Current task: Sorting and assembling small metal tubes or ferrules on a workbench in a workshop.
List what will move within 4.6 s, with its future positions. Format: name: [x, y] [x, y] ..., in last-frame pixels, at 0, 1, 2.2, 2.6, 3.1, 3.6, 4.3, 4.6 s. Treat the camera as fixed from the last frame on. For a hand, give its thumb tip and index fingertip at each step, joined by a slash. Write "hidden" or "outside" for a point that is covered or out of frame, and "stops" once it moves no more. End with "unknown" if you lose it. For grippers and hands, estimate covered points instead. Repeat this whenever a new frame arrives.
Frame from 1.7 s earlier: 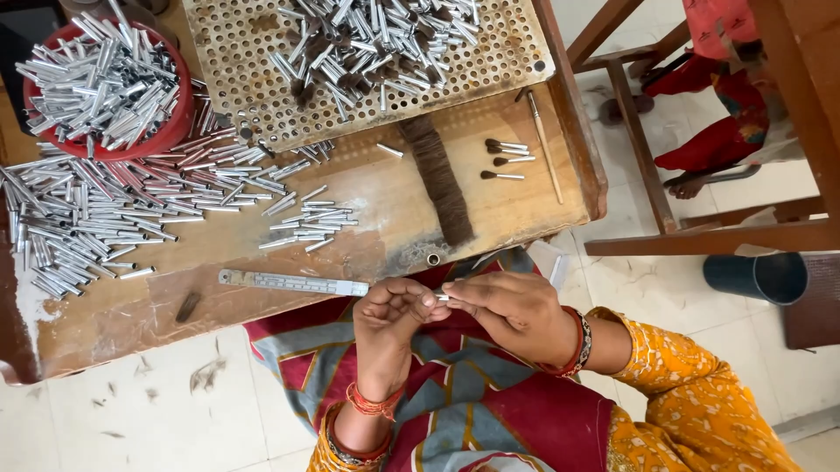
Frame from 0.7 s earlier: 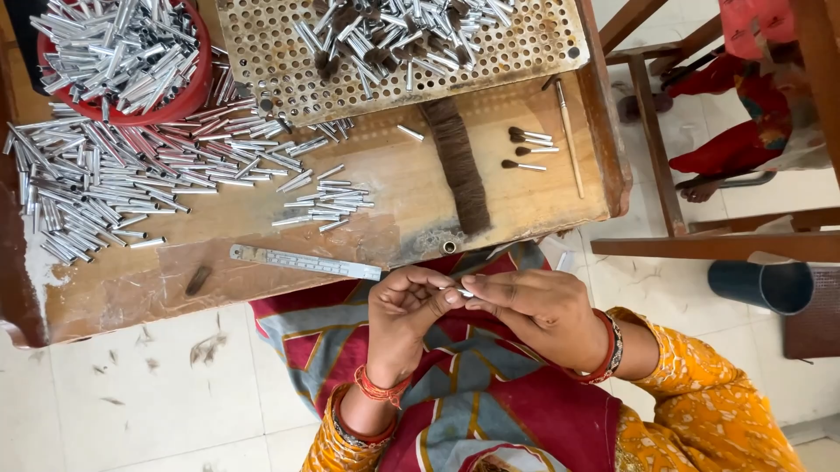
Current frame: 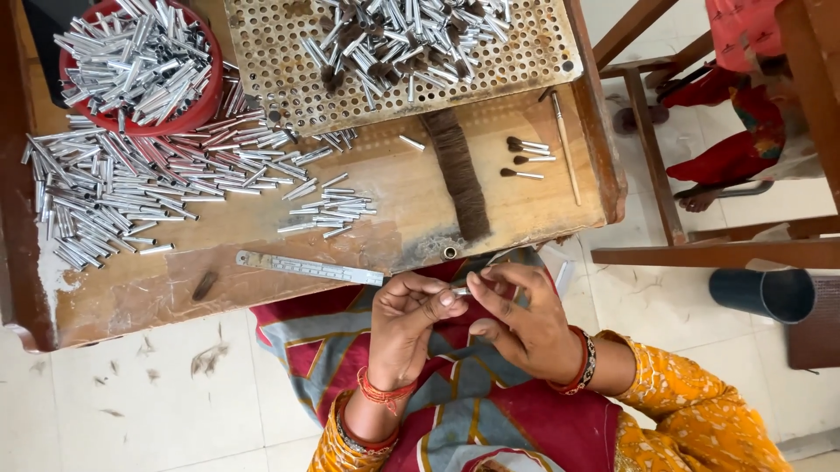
silver ferrule with brown bristles: [459, 291] [417, 260] [419, 257] [462, 269] [465, 281] [458, 280] [404, 283] [394, 277]
thin wooden-handled tool: [566, 146] [571, 112] [553, 168] [564, 137] stops
left hand: [446, 295]/[440, 289] [416, 266]/[413, 256] [430, 266]/[424, 251] [454, 283]/[453, 270] [464, 295]/[461, 281] [456, 298]/[439, 284] [364, 296]/[352, 272] [363, 295]/[352, 270]
right hand: [469, 329]/[469, 284] [576, 139]/[585, 126] [581, 218]/[562, 188] [482, 272]/[477, 254] [475, 274]/[476, 270] [467, 288]/[471, 279] [425, 293]/[411, 280] [415, 289]/[401, 276]

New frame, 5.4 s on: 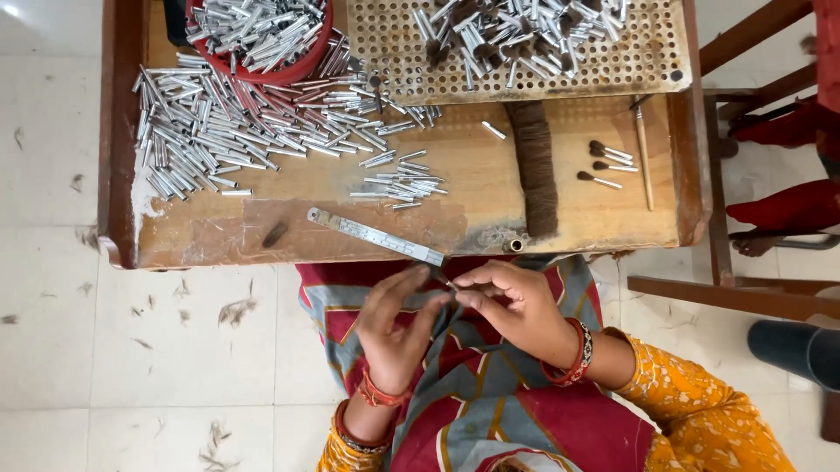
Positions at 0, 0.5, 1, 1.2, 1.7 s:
silver ferrule with brown bristles: [449, 283] [469, 278] hidden hidden hidden
left hand: [439, 296]/[422, 274] [470, 296]/[469, 282] [492, 306]/[488, 300] [494, 308]/[492, 301] [487, 294]/[487, 280]
right hand: [467, 296]/[460, 282] [503, 281]/[499, 272] [511, 290]/[508, 291] [513, 293]/[514, 292] [550, 269]/[548, 266]

